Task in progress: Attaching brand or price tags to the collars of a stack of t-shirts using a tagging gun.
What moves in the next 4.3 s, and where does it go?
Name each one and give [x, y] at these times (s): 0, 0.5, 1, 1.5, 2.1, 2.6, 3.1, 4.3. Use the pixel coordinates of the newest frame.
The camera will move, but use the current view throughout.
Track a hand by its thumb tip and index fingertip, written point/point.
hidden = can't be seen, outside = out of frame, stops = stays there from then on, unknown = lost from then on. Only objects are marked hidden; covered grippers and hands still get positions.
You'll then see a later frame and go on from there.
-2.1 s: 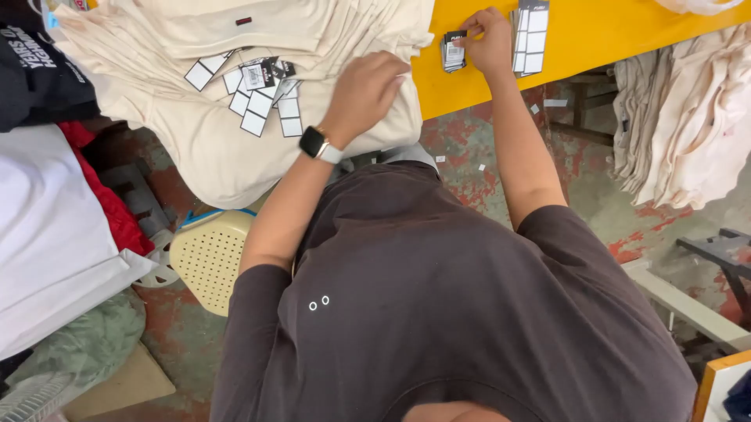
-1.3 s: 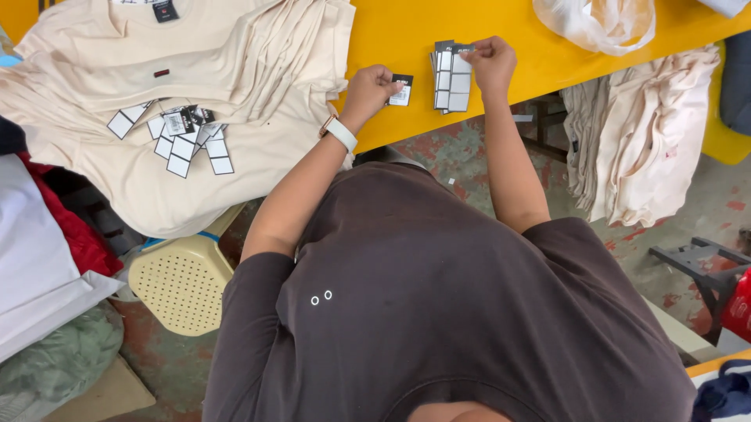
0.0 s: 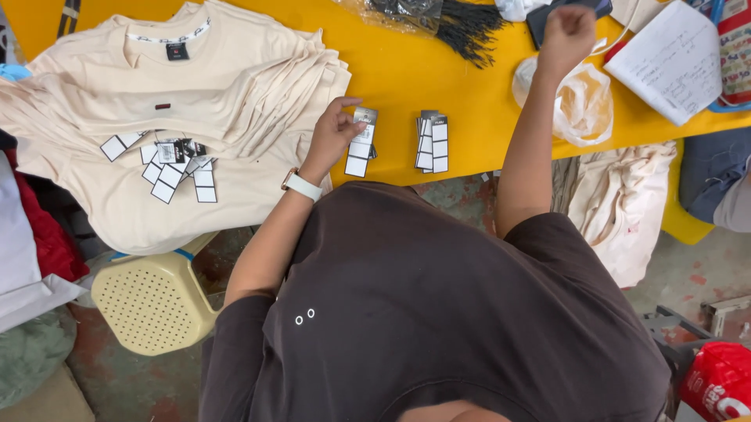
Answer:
small barcode tag: [364, 125] [329, 111] [241, 126] hidden hidden hidden hidden hidden
long white grid hang tag: [359, 145] [318, 139] [224, 160] [196, 145] [171, 131] [198, 107] [207, 112] [207, 112]
cream t-shirt: [168, 87] [168, 87] [168, 87] [168, 87] [168, 87] [168, 87] [180, 90] [154, 96]
left hand: [366, 123]/[362, 104] [328, 107]/[324, 91] [242, 126]/[229, 106] [181, 139]/[177, 130] [185, 125]/[180, 118] [207, 85]/[188, 78] [202, 70]/[205, 73] [185, 97]/[190, 91]
right hand: [559, 12]/[562, 22] [424, 41]/[424, 34] [245, 121]/[239, 123] [206, 126]/[191, 101] [209, 45]/[212, 42] [234, 57]/[223, 51] [224, 71]/[214, 60] [216, 74]/[199, 64]

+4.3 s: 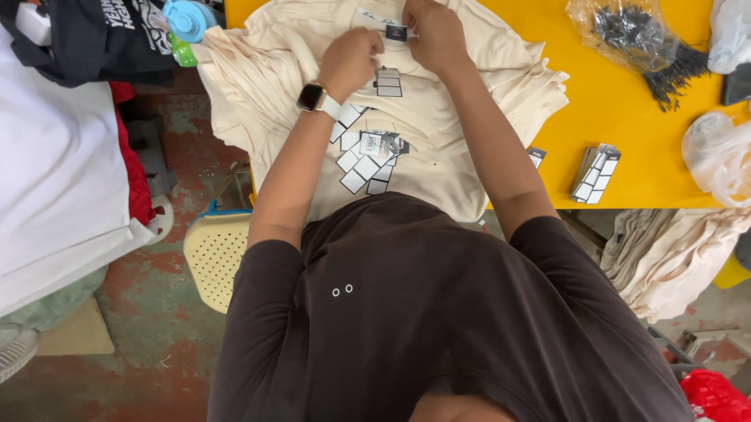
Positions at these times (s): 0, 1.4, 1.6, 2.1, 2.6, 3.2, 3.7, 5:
small barcode tag: hidden [389, 47] [389, 54] [386, 60] [393, 64] [409, 60] hidden [413, 55]
long white grid hang tag: [388, 82] [394, 74] [394, 79] [393, 85] [405, 87] [413, 82] stops
cream t-shirt: [397, 62] [407, 64] [376, 69] stops
left hand: [372, 57]/[380, 52] [375, 34]/[374, 38] [375, 31]/[374, 35] [375, 32]/[373, 38] [388, 46]/[381, 41] [385, 43]/[385, 35] [392, 45]/[386, 45] [382, 48]/[382, 35]
right hand: [419, 40]/[408, 25] [398, 17]/[401, 19] [401, 29]/[395, 24] [399, 38]/[395, 31] [401, 47]/[393, 40] [411, 40]/[410, 36] [410, 41]/[402, 39] [398, 27]/[394, 19]

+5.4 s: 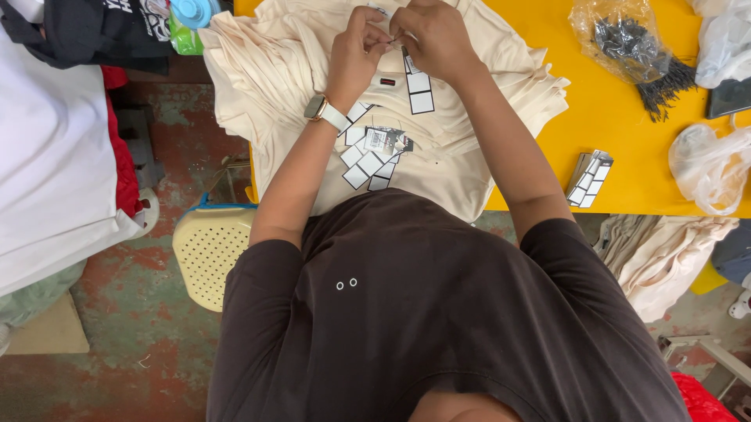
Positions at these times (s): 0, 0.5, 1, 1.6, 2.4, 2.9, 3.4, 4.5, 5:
cream t-shirt: [392, 67] [392, 67] [392, 67] [392, 67] [405, 134] [411, 126] [395, 113] stops
small barcode tag: hidden hidden hidden hidden [538, 168] [530, 156] [528, 190] [591, 159] [570, 186]
long white grid hang tag: hidden hidden hidden hidden [600, 178] [600, 178] [600, 178] [553, 167] [536, 193]
left hand: [388, 45]/[381, 21] [387, 46]/[379, 27] [389, 46]/[382, 42] [379, 42]/[373, 24] [345, 142]/[345, 113] [407, 139]/[417, 127] [535, 192]/[529, 180] [594, 156]/[596, 136] [573, 184]/[576, 165]
right hand: [411, 37]/[398, 33] [412, 35]/[400, 35] [410, 38]/[390, 38] [453, 4]/outside [457, 152]/[444, 136] [538, 149]/[552, 136] [552, 179]/[550, 174] [641, 93]/[647, 89] [716, 66]/[718, 75]

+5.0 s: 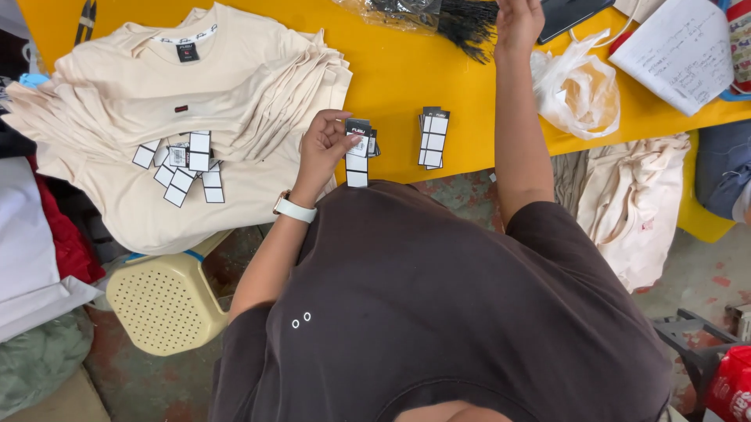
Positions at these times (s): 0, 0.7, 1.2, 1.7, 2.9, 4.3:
small barcode tag: [358, 138] [356, 139] [359, 141] [330, 93] hidden [238, 95]
long white grid hang tag: [357, 157] [355, 158] [357, 159] [332, 115] hidden [227, 110]
cream t-shirt: [183, 89] [183, 89] [183, 89] [183, 89] [183, 89] [240, 101]
left hand: [359, 135]/[350, 116] [356, 139]/[347, 123] [357, 139]/[349, 124] [322, 93]/[317, 78] [192, 113]/[205, 118] [209, 68]/[215, 72]
right hand: outside outside/[534, 2] [574, 3]/[579, 1] [398, 51]/[399, 55] [235, 108]/[219, 97] [234, 68]/[225, 59]

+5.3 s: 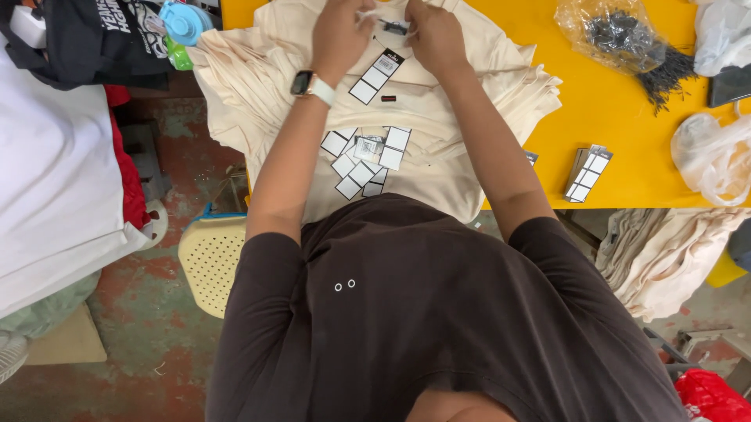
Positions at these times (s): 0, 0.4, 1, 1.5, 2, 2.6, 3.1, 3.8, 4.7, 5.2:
long white grid hang tag: [375, 77] [375, 77] [376, 75] [377, 77] [375, 85] [372, 82] [372, 79] [409, 155] stops
cream t-shirt: [399, 77] [398, 76] [395, 82] [395, 82] [395, 82] [395, 82] [395, 82] [403, 74] [415, 135] [410, 128]
left hand: [376, 21]/[374, 14] [378, 51]/[380, 47] [378, 42]/[362, 25] [386, 49]/[372, 48] [388, 64]/[375, 67] [378, 50]/[373, 51] [374, 46]/[378, 45] [330, 27]/[348, 8] [436, 160]/[460, 150] [528, 178]/[532, 168]
right hand: [417, 41]/[413, 22] [385, 17]/[386, 12] [394, 27]/[380, 32] [394, 41]/[384, 36] [387, 54]/[387, 51] [382, 45]/[374, 46] [386, 35]/[381, 28] unknown

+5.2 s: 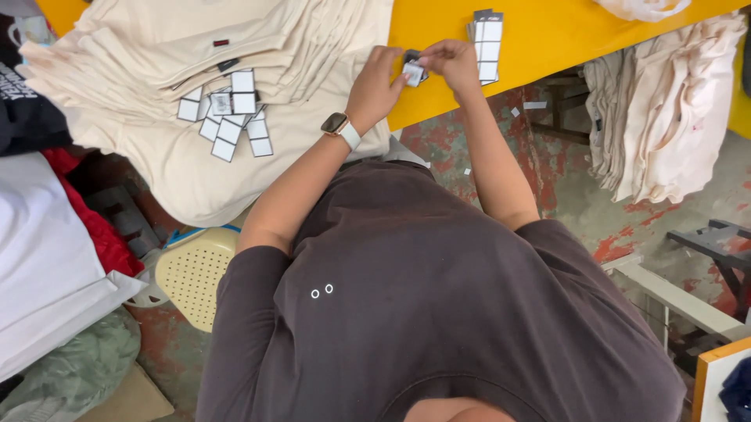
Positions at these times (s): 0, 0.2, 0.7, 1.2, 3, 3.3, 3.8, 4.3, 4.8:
small barcode tag: [413, 70] [415, 77] [433, 67] [465, 24] outside [369, 2] [275, 34] hidden hidden
long white grid hang tag: [488, 47] [481, 51] [478, 52] [463, 44] [438, 9] [371, 30] [264, 51] hidden hidden
left hand: [406, 76]/[406, 64] [417, 72]/[405, 73] [436, 60]/[422, 63] [463, 20]/[444, 27] outside outside [267, 38]/[270, 34] [210, 72]/[222, 80] [207, 15]/[209, 7]
right hand: [420, 57]/[423, 56] [476, 32]/[485, 15] [480, 27]/[487, 23] outside outside outside [281, 29]/[276, 23] [256, 63]/[243, 58] outside

